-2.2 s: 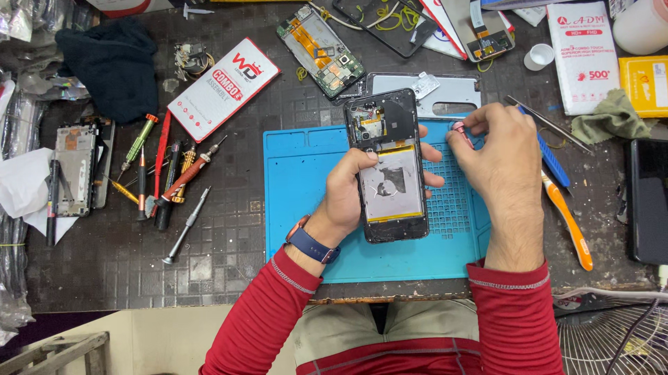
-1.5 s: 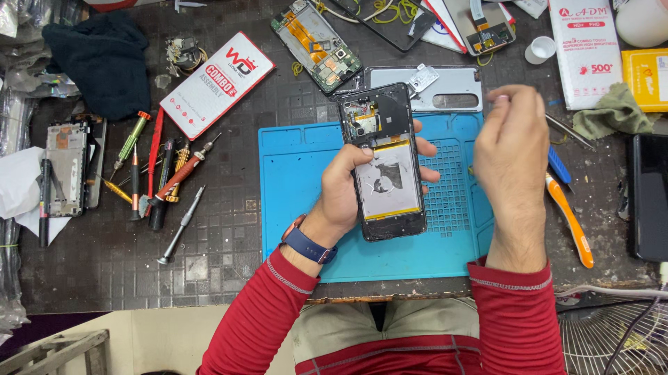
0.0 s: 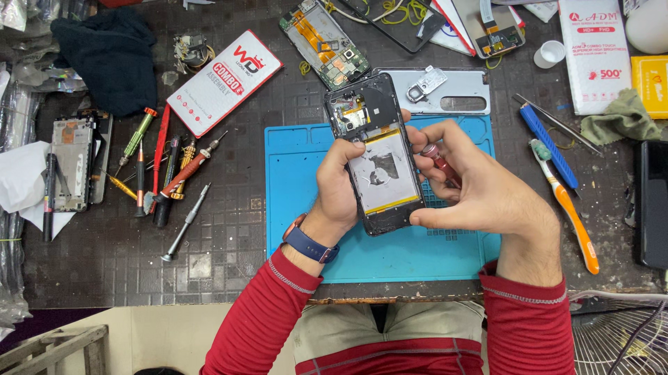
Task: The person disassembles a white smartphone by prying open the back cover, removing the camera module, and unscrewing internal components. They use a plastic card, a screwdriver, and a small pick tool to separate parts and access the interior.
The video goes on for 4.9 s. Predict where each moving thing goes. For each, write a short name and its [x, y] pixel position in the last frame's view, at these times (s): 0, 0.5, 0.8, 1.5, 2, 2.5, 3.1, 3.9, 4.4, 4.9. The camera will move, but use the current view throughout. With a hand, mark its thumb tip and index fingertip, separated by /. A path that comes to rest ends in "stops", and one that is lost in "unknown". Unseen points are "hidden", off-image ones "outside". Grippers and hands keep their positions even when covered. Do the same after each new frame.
opened smartphone with exposed battery: [375, 154] [374, 154] [377, 154] [378, 154] [374, 151] [373, 152] [373, 152] [279, 121] [284, 121] [362, 160]
pink precision screwdriver: [443, 164] [444, 165] [453, 158] [481, 134] [442, 164] [439, 163] [452, 151] [564, 100] [553, 99] [547, 98]
left hand: [359, 143]/[406, 113] [357, 141]/[406, 113] [360, 143]/[408, 114] [360, 143]/[408, 115] [357, 142]/[405, 110] [358, 142]/[404, 112] [352, 138]/[400, 108] [248, 121]/[272, 67] [252, 121]/[277, 66] [350, 138]/[394, 134]
right hand: [414, 225]/[412, 152] [416, 212]/[413, 151] [426, 172]/[422, 142] [450, 161]/[454, 116] [418, 223]/[407, 143] [407, 217]/[407, 145] [430, 165]/[426, 129] [561, 98]/[547, 94] [549, 102]/[534, 97] [544, 103]/[530, 90]

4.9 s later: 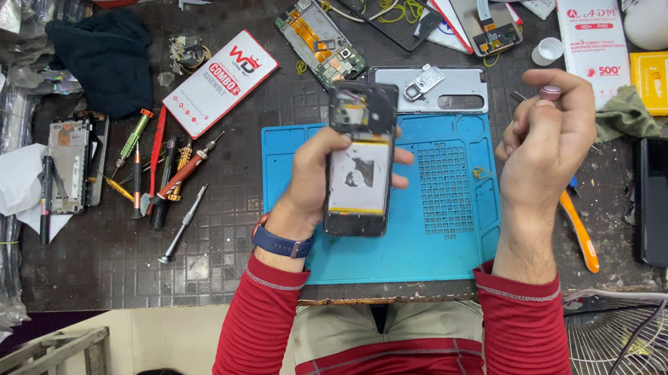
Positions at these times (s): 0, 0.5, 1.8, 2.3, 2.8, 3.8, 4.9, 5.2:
opened smartphone with exposed battery: [360, 160] [383, 204] [369, 222] [378, 218] [375, 225] stops
pink precision screwdriver: [547, 97] [542, 98] [534, 88] [522, 95] [523, 95] [506, 184] [462, 208] [460, 221]
left hand: [347, 138]/[392, 134] [397, 162]/[409, 197] [375, 211]/[391, 203] [386, 205]/[397, 187] [379, 215]/[389, 192] [386, 212]/[386, 194] stops
right hand: [543, 102]/[529, 89] [536, 107]/[530, 91] [522, 95]/[525, 74] [519, 91]/[520, 79] [497, 104]/[578, 70] [473, 192]/[555, 168] [441, 218]/[483, 194] [443, 226]/[484, 212]

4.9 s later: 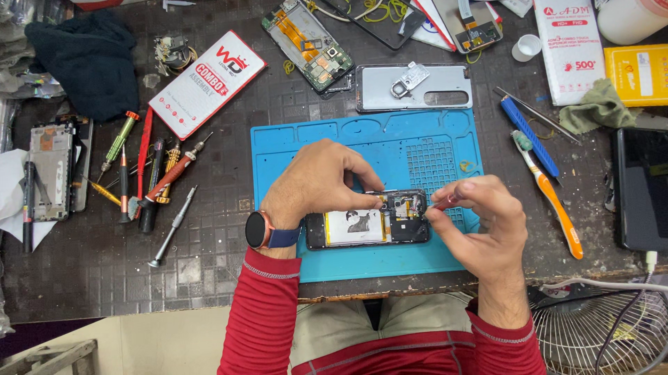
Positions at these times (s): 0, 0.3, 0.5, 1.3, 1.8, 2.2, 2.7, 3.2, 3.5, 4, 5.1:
pink precision screwdriver: [449, 199] [448, 211] [455, 214] [446, 214] [450, 212] stops
right hand: [430, 210]/[468, 184] [432, 217]/[470, 200] [435, 222]/[481, 207] [443, 217]/[462, 204] [443, 215]/[474, 196] [445, 215]/[478, 194] [453, 208]/[483, 187] [454, 212]/[484, 192] [446, 218]/[481, 195] [450, 214]/[481, 193] [456, 211]/[483, 191]

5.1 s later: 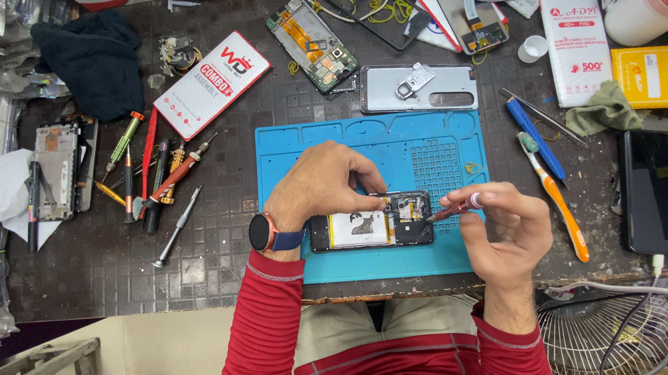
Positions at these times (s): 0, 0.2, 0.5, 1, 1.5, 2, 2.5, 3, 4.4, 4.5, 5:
pink precision screwdriver: [455, 209] [455, 210] [459, 208] [461, 210] [459, 211] [458, 211] [459, 210] [452, 224] [445, 242] [445, 242] [441, 238]
right hand: [460, 213]/[488, 193] [453, 217]/[494, 191] [463, 213]/[498, 186] [464, 213]/[496, 189] [461, 215]/[489, 195] [463, 213]/[487, 195] [463, 213]/[495, 195] [453, 225]/[487, 206] [442, 245]/[460, 232] stops

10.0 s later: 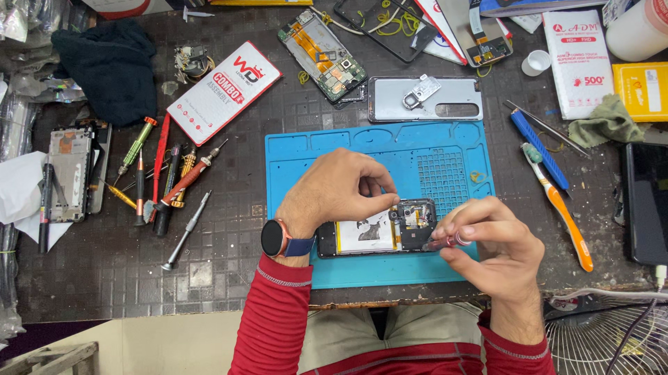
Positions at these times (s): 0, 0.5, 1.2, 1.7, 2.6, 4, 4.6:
pink precision screwdriver: [448, 241] [449, 237] [470, 228] [481, 210] [472, 241] [467, 246] [464, 246]
left hand: [394, 203]/[391, 195] [395, 202]/[390, 196] [408, 226]/[401, 208] [419, 230]/[418, 221] [392, 170]/[391, 161] [385, 156]/[385, 146] [365, 146]/[362, 135]
right hand: [443, 252]/[463, 231] [451, 241]/[475, 215] [473, 229]/[507, 199] [489, 211]/[533, 196] [467, 241]/[509, 231] [461, 252]/[496, 232] [453, 253]/[492, 237]

